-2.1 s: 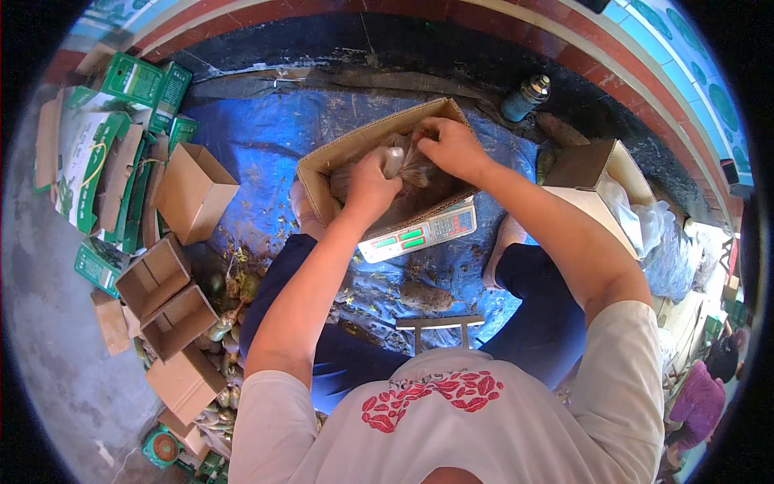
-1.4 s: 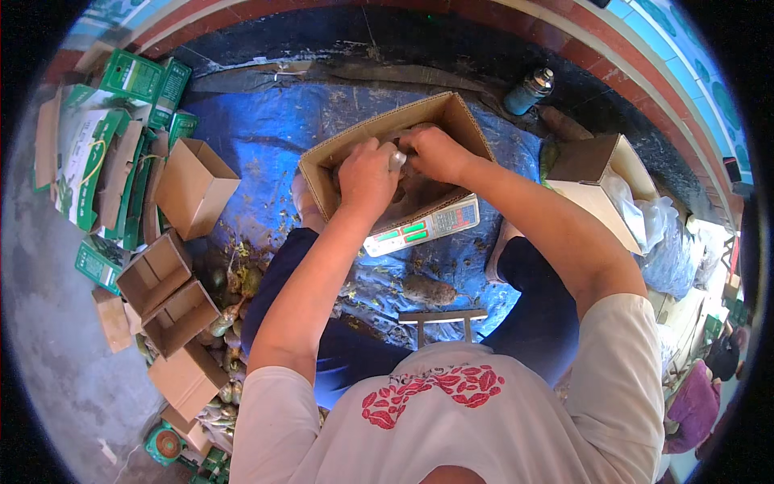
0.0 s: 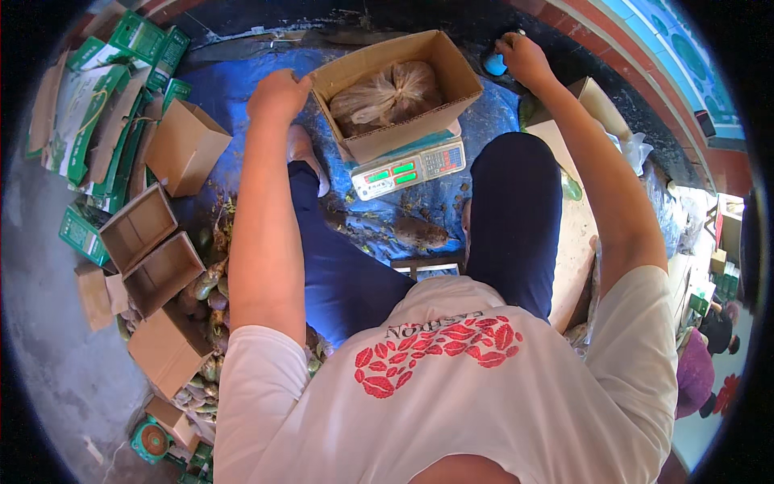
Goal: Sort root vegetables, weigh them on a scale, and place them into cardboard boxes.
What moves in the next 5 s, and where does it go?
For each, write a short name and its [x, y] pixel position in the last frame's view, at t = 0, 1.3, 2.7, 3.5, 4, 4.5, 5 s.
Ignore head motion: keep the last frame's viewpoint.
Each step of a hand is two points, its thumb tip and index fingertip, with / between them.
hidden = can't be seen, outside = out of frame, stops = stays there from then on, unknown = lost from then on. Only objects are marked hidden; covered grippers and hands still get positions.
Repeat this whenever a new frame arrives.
cardboard box packed with vegetables: hidden [384, 85] [536, 147] [543, 297] [552, 301] [532, 307] [512, 365]
tied plastic bag of root vegetables: [387, 97] [387, 97] [543, 158] [548, 294] [556, 293] [539, 305] [521, 369]
right hand: [498, 42]/[503, 42] [560, 97]/[555, 108] [575, 207]/[569, 210] [569, 332]/[569, 339] [572, 288]/[580, 279] [564, 312]/[561, 307] [537, 387]/[541, 386]

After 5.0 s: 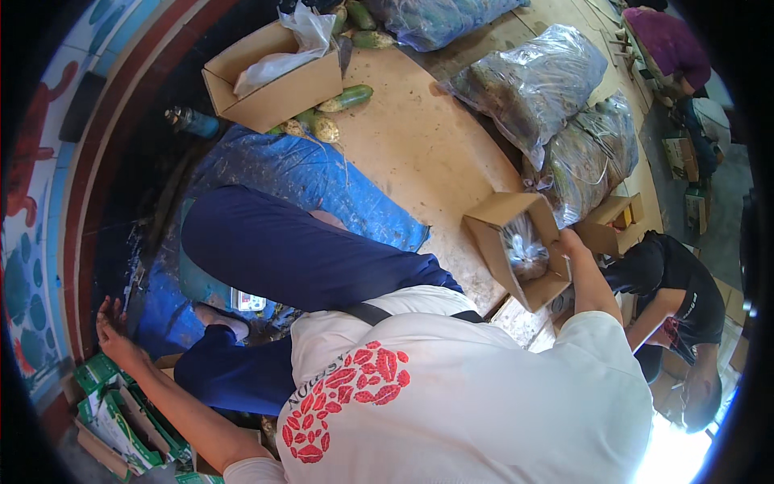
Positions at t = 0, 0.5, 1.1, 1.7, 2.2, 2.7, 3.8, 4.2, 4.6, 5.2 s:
cardboard box packed with vegetables: [518, 248] hidden hidden hidden hidden hidden [508, 207] stops
empty brown cardboard box: [237, 476] [237, 476] [248, 467] [254, 455] [233, 460] [126, 410] [171, 268] [173, 265] [168, 261] [155, 261]
clear plastic liner bag: hidden hidden hidden hidden hidden hidden hidden [292, 50] [288, 51] [276, 42]
bundle of translucent plastic bags: [288, 51] [288, 51] [288, 51] [288, 51] [288, 51] [288, 51] [288, 51] [274, 64] [271, 64] [239, 69]
left hand: [99, 316]/[106, 303] [124, 388]/[123, 377] [254, 429]/[255, 429] [262, 416]/[257, 419] [240, 471]/[240, 474] [128, 439]/[124, 437] [190, 307]/[190, 309] [195, 310]/[185, 306] [180, 299]/[169, 293] [158, 218]/[150, 204]
right hand: [555, 244]/[559, 237] [531, 186]/[535, 175] [462, 104]/[465, 95] [206, 19]/outside [142, 103]/[142, 86] [129, 317]/[124, 307] [180, 134]/[182, 123] [303, 65]/[310, 52] [304, 51]/[309, 51] [301, 61]/[293, 56]

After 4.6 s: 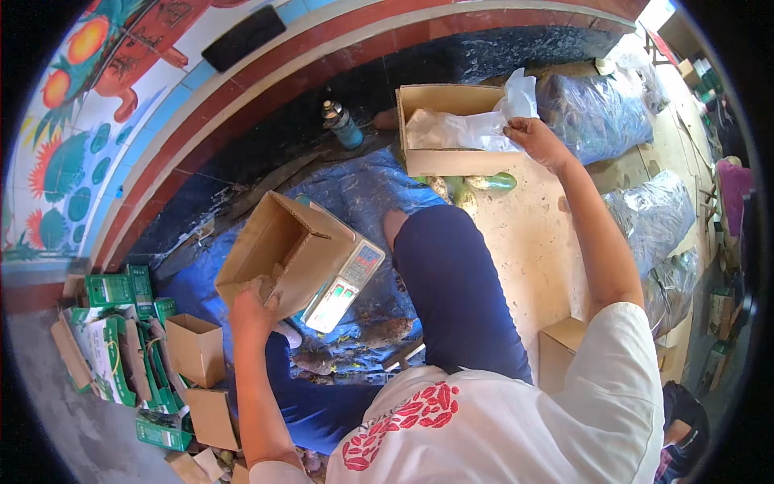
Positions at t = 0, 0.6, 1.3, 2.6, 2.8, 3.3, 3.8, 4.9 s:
clear plastic liner bag: [490, 123] [510, 124] [505, 133] [261, 122] [252, 150] [225, 195] [296, 213] [297, 339]
bundle of translucent plastic bags: [472, 127] [466, 126] hidden [496, 125] [482, 128] stops
left hand: [279, 297]/[266, 283] [330, 226]/[322, 203] [460, 158]/[450, 133] [166, 168]/[197, 130] [165, 191]/[192, 149] [139, 244]/[158, 200] [198, 258]/[216, 226] [170, 365]/[183, 295]
right hand: [506, 134]/[506, 133] [521, 156]/[520, 149] [424, 221]/[422, 215] [450, 137]/[458, 108] [389, 159]/[392, 111] [339, 158]/[339, 142] [328, 199]/[318, 172] [331, 359]/[341, 363]

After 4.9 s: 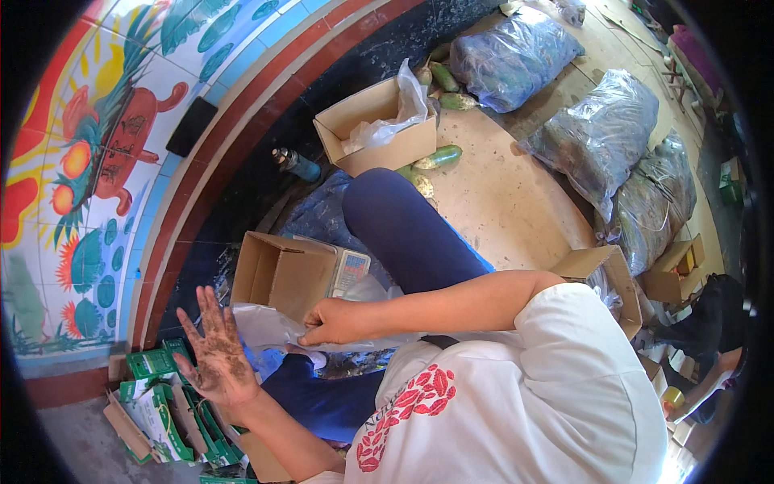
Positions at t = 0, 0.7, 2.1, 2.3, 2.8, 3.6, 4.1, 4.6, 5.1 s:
clear plastic liner bag: [276, 327] [334, 297] [300, 325] [301, 311] [280, 329] [251, 306] [209, 332] [238, 300] [283, 276]
left hand: [179, 350]/[184, 303] [312, 302]/[315, 297] [271, 339]/[254, 329] [260, 348]/[244, 338] [230, 385]/[217, 380] [240, 364]/[230, 348] [189, 381]/[184, 370] [215, 332]/[225, 319] [270, 280]/[281, 275]
right hand: [306, 338]/[320, 342] [319, 293]/[332, 297] [296, 268]/[286, 265] [313, 242]/[303, 236] [347, 237]/[335, 225] [303, 156]/[279, 154] [192, 198]/[176, 199] [219, 220]/[218, 225] [277, 251]/[278, 253]

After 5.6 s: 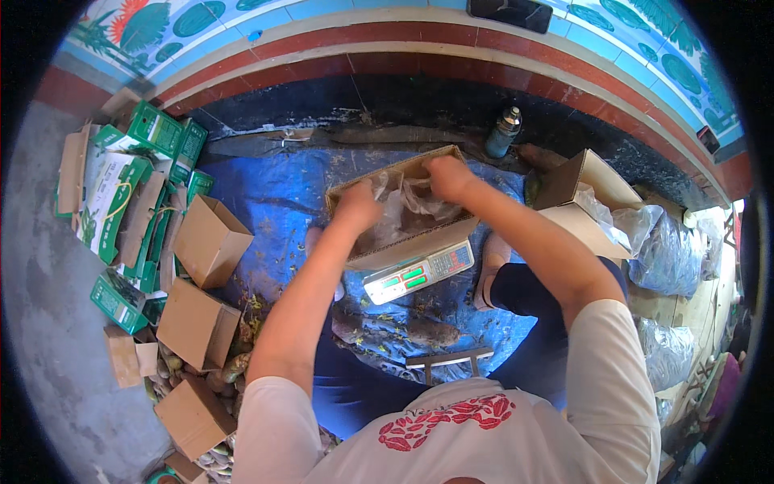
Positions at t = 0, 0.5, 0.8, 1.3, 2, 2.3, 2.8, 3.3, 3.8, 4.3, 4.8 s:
clear plastic liner bag: [403, 208] [396, 201] [391, 203] [401, 203] [406, 203] [385, 211] [400, 211] [399, 215] [408, 211] [396, 207] [404, 209]
left hand: [381, 202]/[375, 194] [314, 197]/[320, 194] [291, 191]/[297, 190] [340, 186]/[336, 187] [335, 231]/[331, 224] [296, 253]/[285, 234] [344, 254]/[348, 243] [347, 283]/[350, 278] [347, 295]/[359, 284] [301, 248]/[294, 245] [374, 265]/[373, 263]
right hand: [439, 188]/[435, 182] [478, 144]/[473, 139] [473, 137]/[471, 139] [466, 140]/[466, 142] [484, 164]/[484, 165] [447, 180]/[439, 162] [465, 230]/[459, 224] [481, 221]/[477, 213] [504, 247]/[496, 240] [480, 237]/[471, 223] [416, 235]/[417, 230]

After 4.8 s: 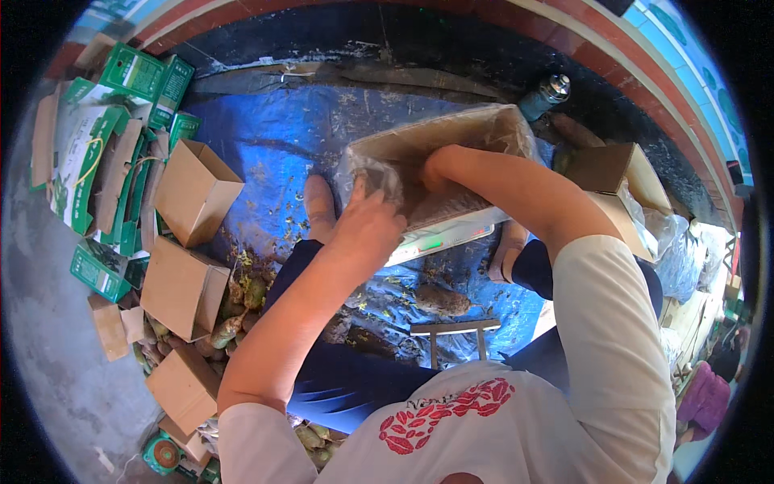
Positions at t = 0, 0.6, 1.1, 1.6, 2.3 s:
clear plastic liner bag: [429, 165] [449, 163] [447, 173] [416, 198] [416, 198]
left hand: [396, 233]/[394, 230] [400, 230]/[399, 221] [393, 216]/[400, 211] [229, 370]/[218, 359] [382, 402]/[355, 399]
right hand: [434, 193]/[434, 187] [409, 192]/[398, 189] [453, 159]/[454, 157] [565, 184]/[551, 165] [532, 202]/[525, 187]

